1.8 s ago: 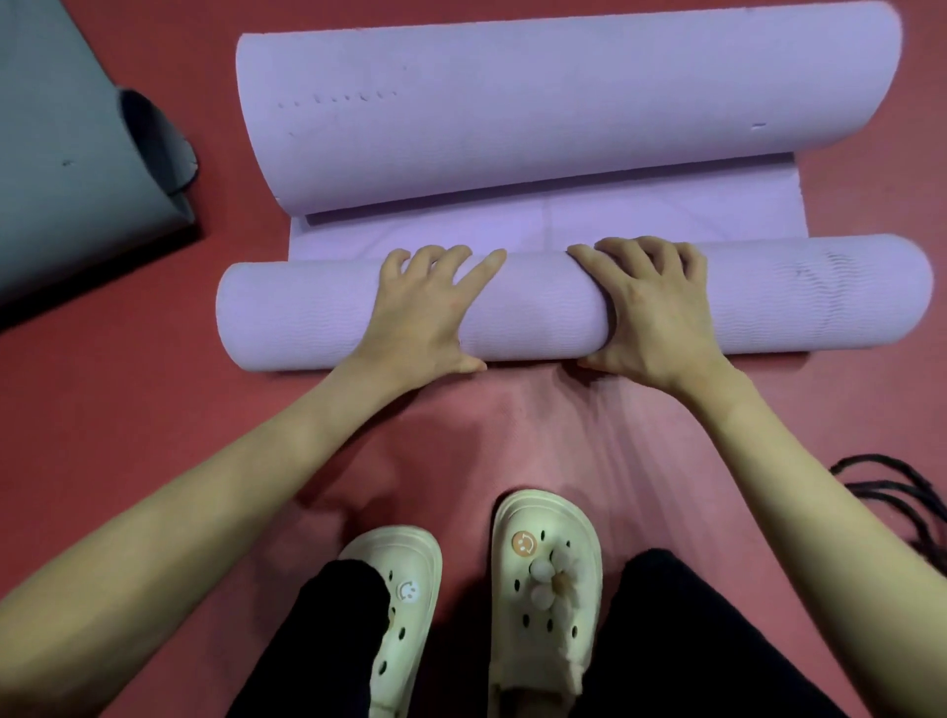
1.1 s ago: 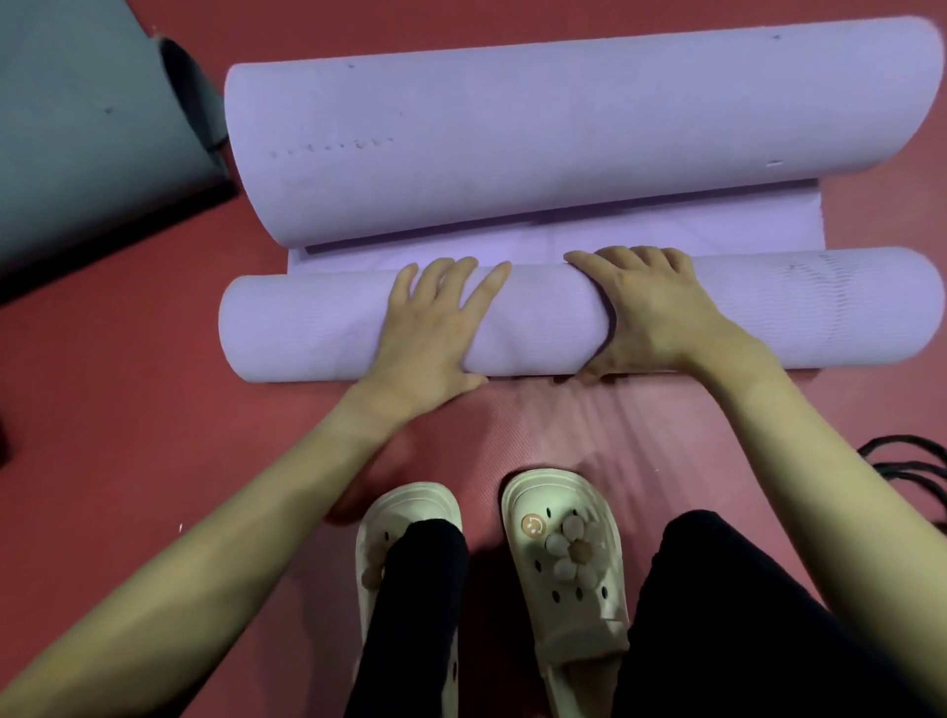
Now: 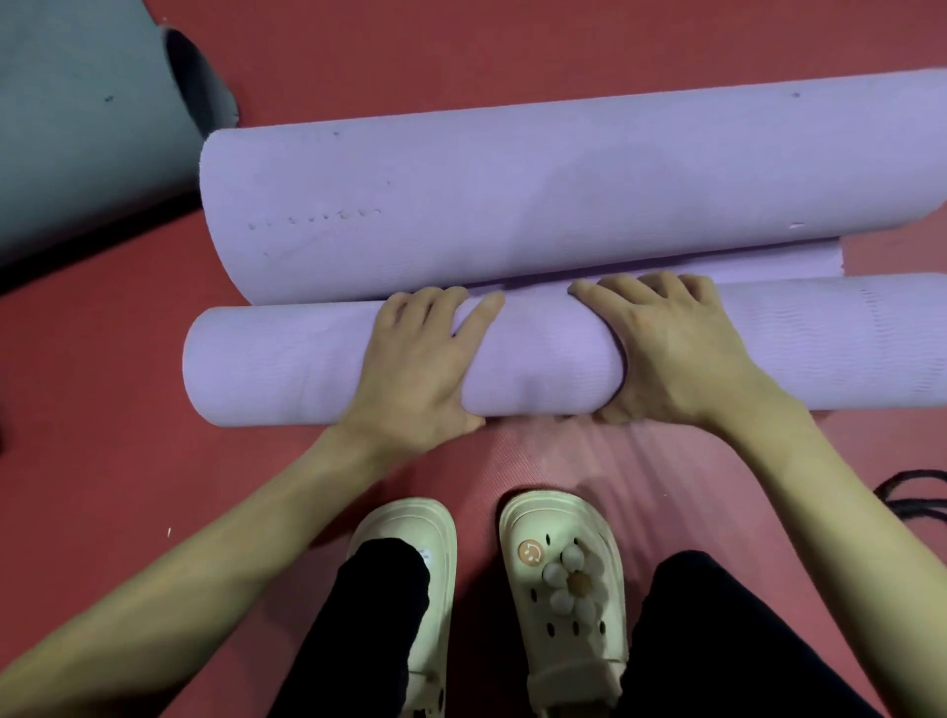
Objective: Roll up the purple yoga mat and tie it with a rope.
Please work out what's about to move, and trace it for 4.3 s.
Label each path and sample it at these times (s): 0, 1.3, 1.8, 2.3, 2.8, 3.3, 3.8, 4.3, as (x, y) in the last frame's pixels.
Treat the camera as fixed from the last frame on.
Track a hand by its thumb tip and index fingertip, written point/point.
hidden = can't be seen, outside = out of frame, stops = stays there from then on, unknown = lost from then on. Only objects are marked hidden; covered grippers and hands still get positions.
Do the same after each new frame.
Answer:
purple yoga mat: (562, 266) (556, 230) (552, 203) (552, 177) (555, 180) (564, 301) (564, 276) (565, 241)
left hand: (481, 417)/(484, 297) (504, 264)/(467, 181) (501, 218)/(460, 153) (497, 201)/(468, 137) (496, 202)/(475, 143) (500, 340)/(483, 267) (502, 288)/(471, 209) (510, 271)/(496, 200)
right hand: (589, 430)/(580, 294) (574, 315)/(578, 267) (557, 221)/(572, 171) (553, 196)/(564, 144) (561, 346)/(548, 211) (593, 466)/(557, 328) (583, 316)/(600, 264) (578, 246)/(610, 180)

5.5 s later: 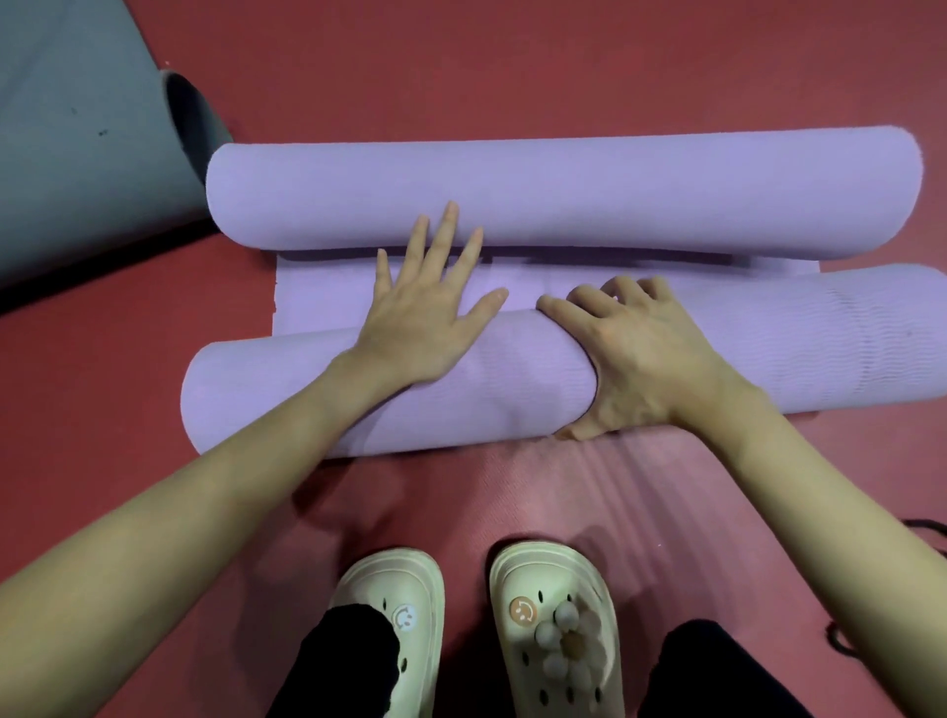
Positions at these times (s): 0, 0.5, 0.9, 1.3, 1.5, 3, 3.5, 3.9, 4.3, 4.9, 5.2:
purple yoga mat: (547, 289) (544, 357) (552, 331) (541, 298) (541, 290) (556, 360) (550, 333) (554, 321) (563, 333) (577, 325) (578, 330)
left hand: (499, 291)/(477, 223) (511, 384)/(488, 308) (500, 320)/(479, 233) (492, 289)/(484, 212) (494, 283)/(489, 207) (462, 289)/(490, 225) (482, 219)/(483, 213) (495, 230)/(493, 234) (502, 294)/(503, 290) (569, 377)/(523, 280) (625, 381)/(643, 243)
right hand: (557, 444)/(550, 313) (564, 515)/(533, 374) (574, 382)/(588, 321) (565, 293)/(595, 217) (564, 276)/(595, 198) (606, 493)/(558, 361) (602, 355)/(632, 292) (625, 276)/(654, 225) (660, 274)/(648, 251) (687, 256)/(663, 251) (834, 368)/(837, 327)

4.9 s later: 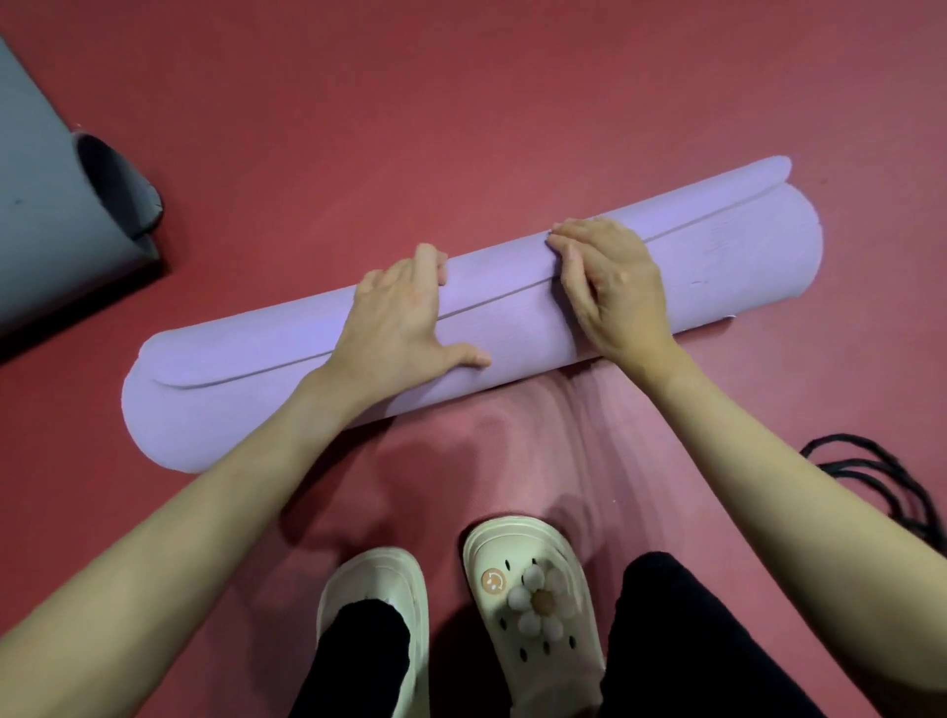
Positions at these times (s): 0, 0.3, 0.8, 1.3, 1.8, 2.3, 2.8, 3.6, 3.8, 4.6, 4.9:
purple yoga mat: (496, 314) (493, 317) (496, 324) (495, 321) (550, 282) (80, 9) hidden hidden hidden hidden hidden
black rope loop: (866, 466) (866, 466) (920, 525) outside (871, 437) hidden hidden hidden hidden hidden hidden
left hand: (494, 361)/(441, 282) (548, 357)/(542, 232) (665, 379)/(670, 226) (663, 377)/(669, 224) (680, 347)/(670, 131) unknown
right hand: (575, 238)/(561, 236) (720, 314)/(717, 279) (808, 471)/(845, 482) outside (900, 321)/(868, 359) unknown

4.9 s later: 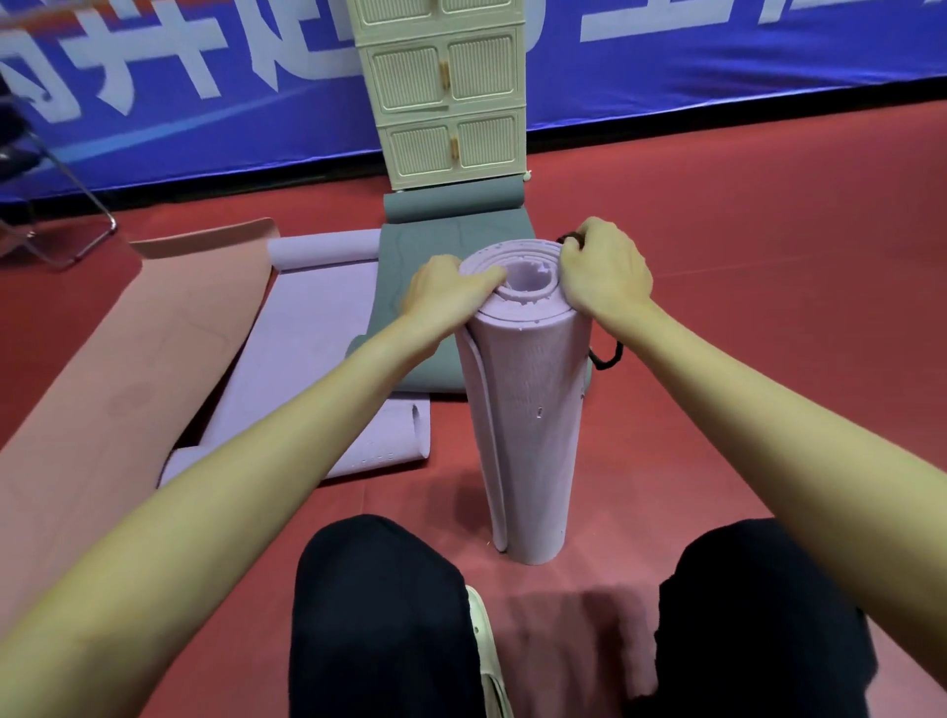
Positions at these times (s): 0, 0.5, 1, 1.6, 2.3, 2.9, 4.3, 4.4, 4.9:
black rope loop: (608, 348) (488, 234) (530, 260) (527, 266) (524, 307) (541, 323) (535, 456) (533, 456) (739, 419)
left hand: (512, 270)/(481, 293) (497, 276)/(458, 223) (484, 270)/(448, 276) (447, 357)/(443, 299) (472, 344)/(455, 326) (475, 317)/(472, 330) (481, 450)/(481, 455) (475, 448)/(475, 448) (498, 251)/(489, 298)
right hand: (579, 237)/(580, 245) (517, 231)/(504, 246) (526, 288)/(557, 257) (529, 334)/(593, 287) (552, 341)/(574, 329) (597, 308)/(607, 332) (589, 450)/(595, 444) (590, 444)/(593, 444) (593, 263)/(583, 310)

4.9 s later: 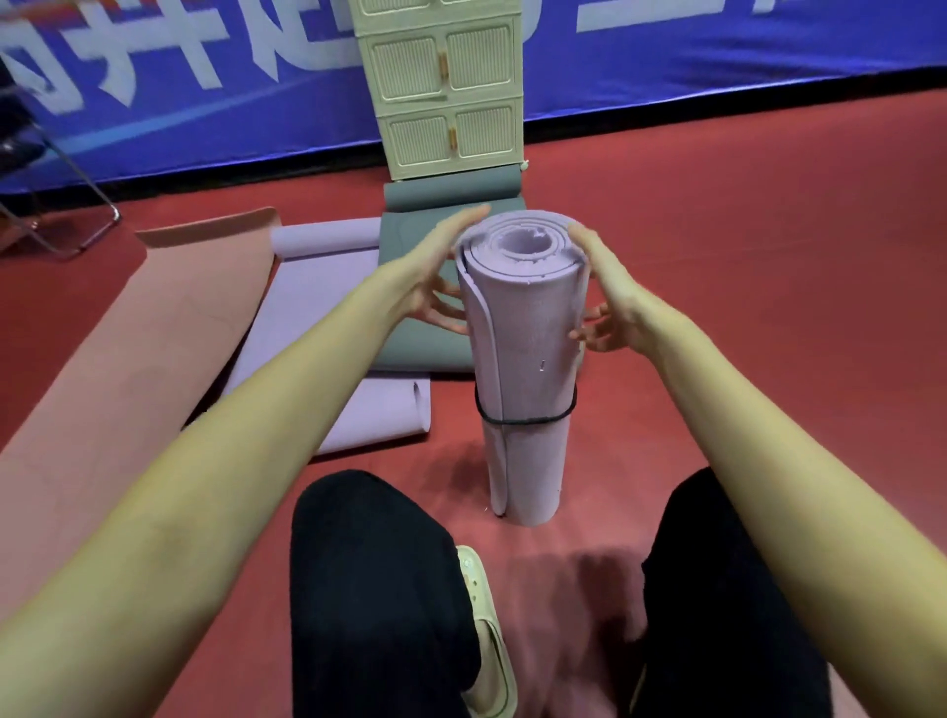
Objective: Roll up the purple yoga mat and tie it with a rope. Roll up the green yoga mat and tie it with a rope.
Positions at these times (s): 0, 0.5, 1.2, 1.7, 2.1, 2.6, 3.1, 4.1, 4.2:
purple yoga mat: (525, 370) (568, 368) (742, 311) (718, 372) (705, 390) (728, 378) stops
green yoga mat: (422, 244) (422, 244) (422, 244) (422, 244) (422, 244) (422, 244) (453, 283) (508, 306) (512, 309)
left hand: (492, 217)/(484, 263) (569, 272)/(561, 282) (738, 304)/(736, 263) (727, 441)/(713, 386) (695, 467)/(709, 437) (536, 390)/(542, 361) (438, 362)/(440, 336) (505, 370)/(494, 330) (512, 358)/(491, 333)
right hand: (575, 226)/(569, 273) (609, 261)/(611, 295) (771, 320)/(778, 309) (767, 437)/(783, 411) (761, 492)/(776, 466) (611, 390)/(624, 361) (519, 367)/(514, 338) (605, 372)/(591, 351) (597, 382)/(591, 358)

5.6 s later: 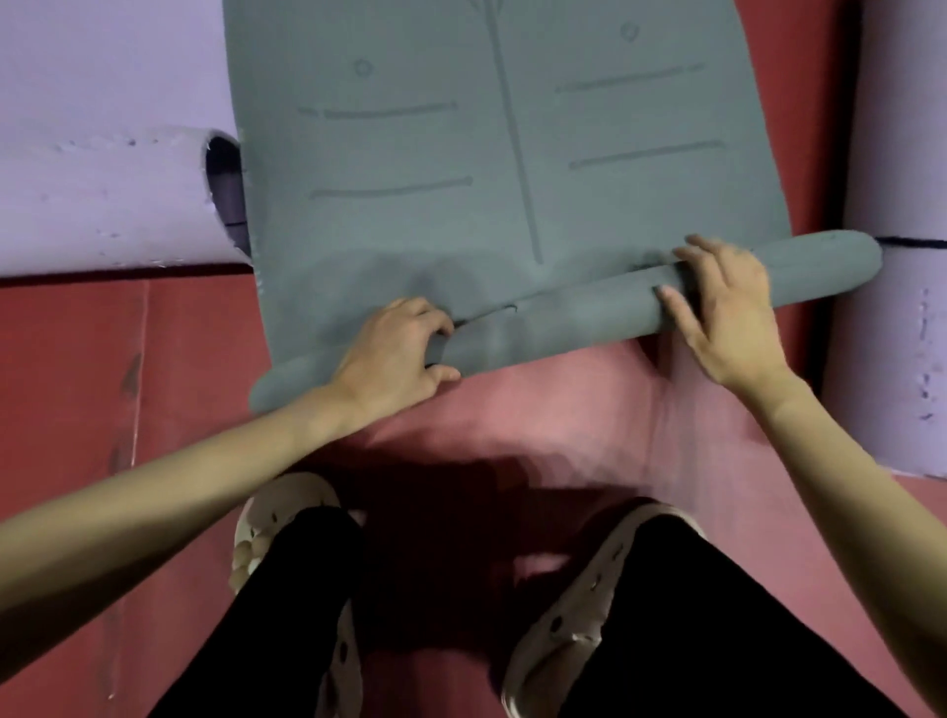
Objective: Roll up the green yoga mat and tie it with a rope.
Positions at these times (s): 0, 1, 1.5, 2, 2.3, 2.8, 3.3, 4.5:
purple yoga mat: (903, 237) outside outside stops
green yoga mat: (511, 163) (481, 137) (493, 136) (507, 176) (510, 185) (514, 198) stops
left hand: (457, 375)/(445, 331) (606, 351)/(583, 302) (560, 341)/(566, 284) (474, 368)/(468, 334) (471, 382)/(458, 356) (493, 407)/(474, 388) (488, 401)/(479, 386) (492, 384)/(461, 356)
right hand: (667, 282)/(684, 250) (938, 387)/outside (686, 348)/(693, 289) (666, 337)/(667, 304) (665, 350)/(666, 316) (662, 381)/(657, 370) (649, 353)/(636, 348) (653, 358)/(665, 365)

